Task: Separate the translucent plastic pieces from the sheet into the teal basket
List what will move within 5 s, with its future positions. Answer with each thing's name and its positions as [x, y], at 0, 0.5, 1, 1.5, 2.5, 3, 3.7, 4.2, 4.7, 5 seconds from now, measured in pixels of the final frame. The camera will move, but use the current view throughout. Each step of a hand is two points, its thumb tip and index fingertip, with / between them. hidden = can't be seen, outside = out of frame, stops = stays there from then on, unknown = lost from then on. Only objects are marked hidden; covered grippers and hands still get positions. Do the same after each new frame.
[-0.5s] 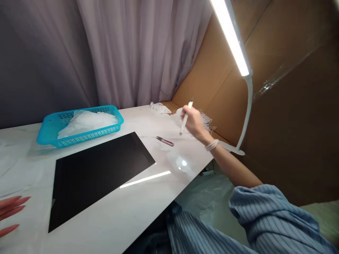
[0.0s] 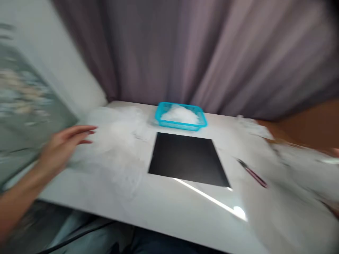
white-wrapped craft knife: [258, 163] [192, 162] [150, 159] [256, 160] [217, 159] [257, 150] [243, 144] [206, 148] [201, 152] [196, 159]
translucent molded plastic sheet: [118, 162] [118, 162] [116, 162] [153, 171] [169, 164] stops
left hand: [86, 133]/[93, 128] [111, 148]/[120, 142] [95, 144]/[99, 143] [141, 139]/[142, 139] [165, 143]/[163, 145] unknown

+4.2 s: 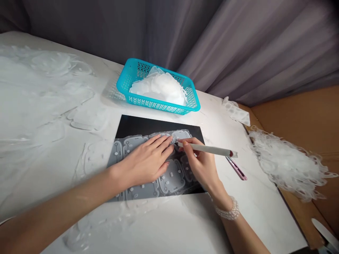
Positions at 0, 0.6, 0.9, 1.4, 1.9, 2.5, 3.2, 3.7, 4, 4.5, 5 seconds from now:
white-wrapped craft knife: [206, 149] [197, 153] [188, 163] [179, 161] [234, 148] [217, 156] [211, 156] [203, 160] [239, 145] [216, 138] [203, 141]
translucent molded plastic sheet: [142, 171] [142, 171] [142, 171] [142, 171] [142, 171] [142, 171] [142, 171] [142, 171] [142, 171] [151, 166] [146, 165]
left hand: [169, 161]/[174, 146] [170, 161]/[173, 148] [170, 161]/[173, 146] [167, 160]/[174, 145] [169, 160]/[178, 145] [173, 157]/[183, 144] [173, 151]/[177, 142] [178, 133]/[178, 128] [177, 132]/[183, 124] [165, 145]/[166, 125] [122, 142]/[113, 143]
right hand: [184, 141]/[179, 143] [181, 145]/[176, 147] [179, 151]/[171, 147] [178, 145]/[171, 135] [213, 137]/[207, 132] [202, 137]/[200, 145] [196, 143]/[208, 148] [191, 144]/[200, 152] [234, 128]/[215, 127] [204, 129]/[199, 132] [197, 137]/[200, 137]

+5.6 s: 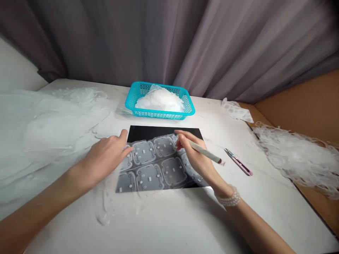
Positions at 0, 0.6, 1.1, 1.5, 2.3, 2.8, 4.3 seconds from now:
white-wrapped craft knife: [201, 150] [174, 157] [174, 172] [161, 167] [242, 145] [214, 166] [185, 123]
translucent plastic piece: hidden hidden hidden hidden [203, 140] [162, 151] [151, 141]
left hand: [131, 146]/[126, 143] [148, 165]/[154, 154] [147, 164]/[154, 154] [147, 165]/[153, 151] [146, 165]/[156, 151] [161, 131]/[175, 151] [149, 131]/[154, 128]
right hand: [181, 135]/[175, 132] [154, 147]/[151, 150] [155, 155]/[153, 162] [155, 153]/[150, 155] [215, 135]/[210, 134] [185, 150]/[174, 151] [164, 137]/[165, 138]

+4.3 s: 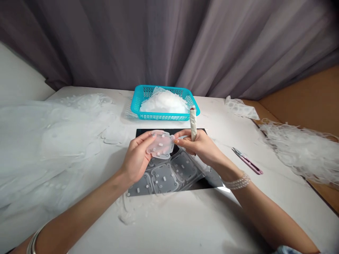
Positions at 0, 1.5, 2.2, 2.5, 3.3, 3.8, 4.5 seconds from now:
white-wrapped craft knife: [193, 125] [196, 128] [198, 124] [198, 125] [201, 84] [207, 125] [220, 165]
translucent molded plastic sheet: [159, 173] [159, 173] [159, 173] [159, 173] [159, 173] [157, 172] [162, 160]
translucent plastic piece: [160, 145] [167, 142] [168, 141] [167, 140] [178, 102] hidden hidden
left hand: [158, 134]/[163, 132] [156, 138]/[158, 126] [159, 139]/[156, 118] [159, 140]/[157, 119] [153, 135]/[155, 124] [144, 140]/[148, 134] [149, 128]/[150, 132]
right hand: [173, 140]/[173, 141] [181, 141]/[178, 142] [184, 139]/[181, 143] [185, 140]/[179, 141] [185, 97]/[189, 103] [203, 131]/[207, 135] [211, 171]/[216, 175]

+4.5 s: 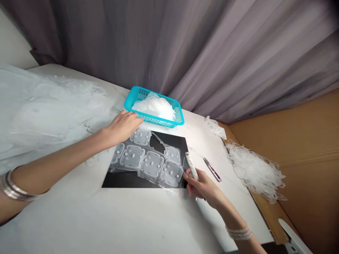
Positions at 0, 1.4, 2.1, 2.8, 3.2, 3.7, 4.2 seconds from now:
white-wrapped craft knife: [192, 169] [199, 164] [209, 190] [193, 194] [227, 148] [235, 179] [209, 179]
translucent plastic piece: [173, 154] [173, 154] [173, 154] [173, 154] [201, 147] [171, 172] [170, 175]
left hand: [138, 126]/[138, 130] [174, 186]/[172, 170] [172, 186]/[172, 170] [172, 185]/[169, 171] [171, 187]/[171, 169] [174, 151]/[182, 164] [180, 171]/[180, 181]
right hand: [184, 173]/[187, 178] [181, 163]/[176, 165] [183, 177]/[175, 175] [177, 175]/[167, 170] [214, 140]/[211, 141] [205, 175]/[191, 174] [181, 167]/[197, 169]

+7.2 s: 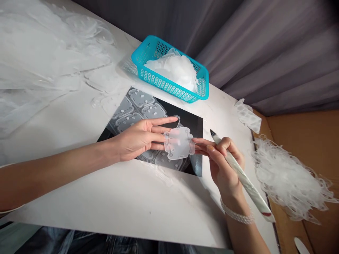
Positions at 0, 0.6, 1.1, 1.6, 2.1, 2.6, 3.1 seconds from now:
white-wrapped craft knife: [242, 176] [219, 179] [217, 74] [207, 155] [184, 196] [220, 180] [219, 151]
translucent molded plastic sheet: [140, 119] [140, 119] [140, 119] [144, 136] [145, 132] [156, 131] [153, 134]
translucent plastic piece: [179, 143] [179, 141] [195, 72] hidden hidden hidden hidden
left hand: [172, 139]/[177, 118] [170, 134]/[177, 118] [153, 96]/[160, 91] [138, 95]/[139, 89] [134, 93]/[131, 94] [137, 105]/[136, 106] [154, 139]/[160, 126]
right hand: [209, 146]/[220, 158] [194, 158]/[206, 168] [209, 65]/[222, 67] [191, 141]/[205, 145] [176, 173]/[177, 176] [214, 166]/[208, 173] [195, 127]/[190, 123]

